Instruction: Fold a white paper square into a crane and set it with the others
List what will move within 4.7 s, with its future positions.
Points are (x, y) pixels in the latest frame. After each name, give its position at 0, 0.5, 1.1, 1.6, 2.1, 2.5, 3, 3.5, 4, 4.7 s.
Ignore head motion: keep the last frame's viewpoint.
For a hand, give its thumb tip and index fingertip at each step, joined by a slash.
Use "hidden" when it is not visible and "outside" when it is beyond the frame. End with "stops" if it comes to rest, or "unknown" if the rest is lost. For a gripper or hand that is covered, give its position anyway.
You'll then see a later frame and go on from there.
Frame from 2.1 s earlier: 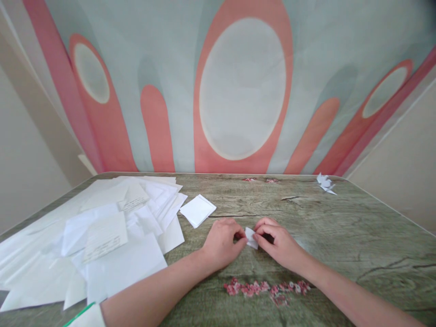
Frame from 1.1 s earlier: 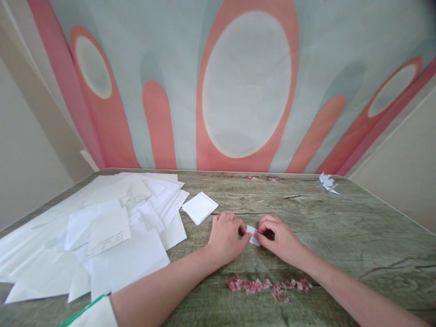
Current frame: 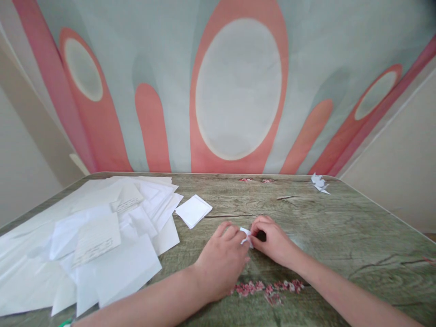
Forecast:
left hand: (250, 258)/(252, 242) (253, 272)/(249, 243) (253, 270)/(248, 244) (252, 269)/(248, 244) (250, 264)/(242, 247) (251, 263)/(242, 244) (250, 263)/(241, 247) (250, 262)/(244, 244) (249, 264)/(245, 247) (247, 261)/(244, 251)
right hand: (252, 238)/(253, 240) (251, 237)/(252, 235) (255, 232)/(254, 230) (253, 237)/(253, 220) (254, 236)/(254, 217) (251, 233)/(254, 217) (252, 233)/(254, 216) (249, 237)/(254, 215) (253, 233)/(255, 217) (252, 236)/(250, 227)

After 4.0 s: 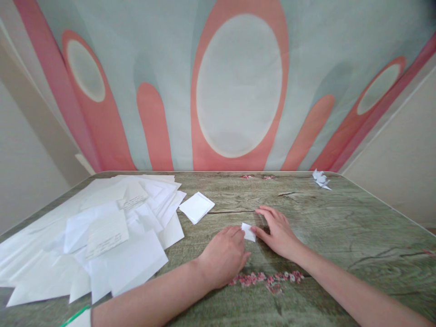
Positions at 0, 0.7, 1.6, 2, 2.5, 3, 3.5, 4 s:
left hand: (251, 254)/(246, 239) (249, 250)/(246, 241) (237, 233)/(249, 230) (238, 233)/(245, 234) (244, 237)/(246, 239) (243, 233)/(243, 236) (242, 231)/(242, 234) (240, 229)/(242, 233)
right hand: (254, 225)/(256, 210) (253, 227)/(251, 220) (253, 231)/(249, 234) (254, 234)/(246, 236) (251, 234)/(244, 235) (251, 234)/(244, 235) (252, 233)/(244, 234) (262, 235)/(244, 237)

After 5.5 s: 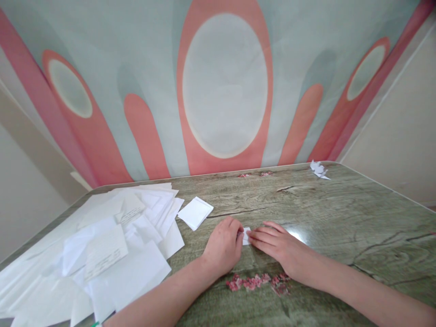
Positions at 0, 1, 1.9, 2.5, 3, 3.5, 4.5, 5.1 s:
left hand: (240, 234)/(244, 235) (240, 235)/(243, 235) (244, 248)/(248, 237) (245, 254)/(245, 235) (246, 255)/(245, 234) (245, 253)/(244, 235) (245, 244)/(237, 234) (249, 241)/(250, 242)
right hand: (268, 254)/(247, 244) (273, 254)/(249, 247) (261, 247)/(246, 242) (267, 252)/(248, 246) (264, 248)/(247, 238) (262, 249)/(245, 242) (264, 250)/(250, 247) (259, 243)/(259, 249)

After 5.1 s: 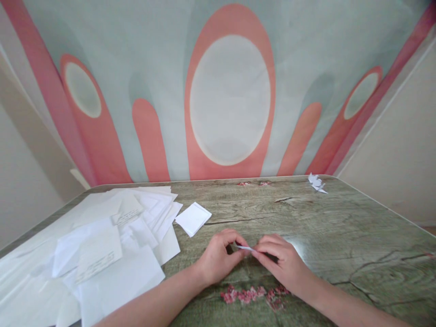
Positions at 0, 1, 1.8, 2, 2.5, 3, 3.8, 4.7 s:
right hand: (256, 254)/(256, 259) (258, 246)/(255, 250) (257, 249)/(254, 253) (256, 248)/(256, 253) (256, 251)/(255, 254) (254, 251)/(255, 253) (254, 247)/(254, 251) (257, 245)/(252, 247)

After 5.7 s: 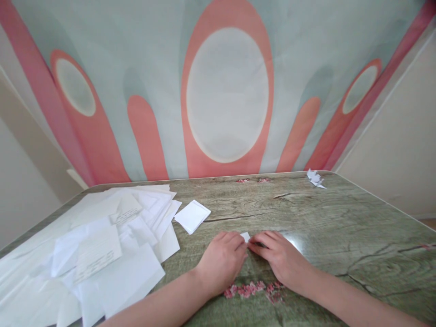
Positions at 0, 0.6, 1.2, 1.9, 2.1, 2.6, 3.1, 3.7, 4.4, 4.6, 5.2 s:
left hand: (246, 255)/(248, 251) (247, 260)/(247, 245) (245, 261)/(243, 247) (243, 257)/(247, 243) (244, 255)/(248, 241) (240, 250)/(245, 237) (240, 242)/(244, 234) (241, 245)/(246, 234) (240, 245)/(246, 237) (240, 244)/(245, 238) (241, 248)/(246, 238)
right hand: (257, 255)/(244, 247) (257, 254)/(245, 249) (263, 256)/(250, 250) (267, 241)/(250, 235) (265, 241)/(250, 233) (263, 245)/(250, 235) (259, 253)/(248, 249) (257, 251)/(247, 246) (258, 251)/(249, 248) (261, 248)/(252, 246) (251, 245)/(246, 248)

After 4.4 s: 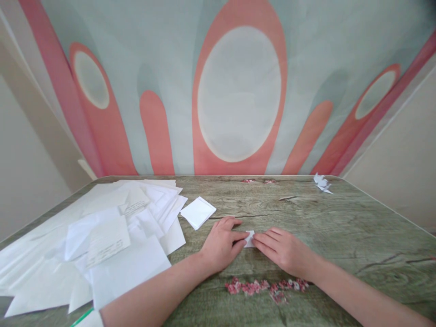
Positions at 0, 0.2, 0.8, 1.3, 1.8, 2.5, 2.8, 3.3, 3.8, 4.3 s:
left hand: (245, 242)/(252, 235) (245, 242)/(250, 237) (246, 245)/(251, 237) (244, 241)/(247, 242) (243, 239)/(244, 242) (242, 235)/(242, 240) (242, 236)/(243, 240) (242, 240)/(241, 241) (239, 243)/(244, 231) (250, 257)/(251, 240)
right hand: (263, 250)/(254, 246) (266, 247)/(257, 244) (256, 244)/(251, 246) (255, 240)/(252, 244) (254, 236)/(254, 242) stops

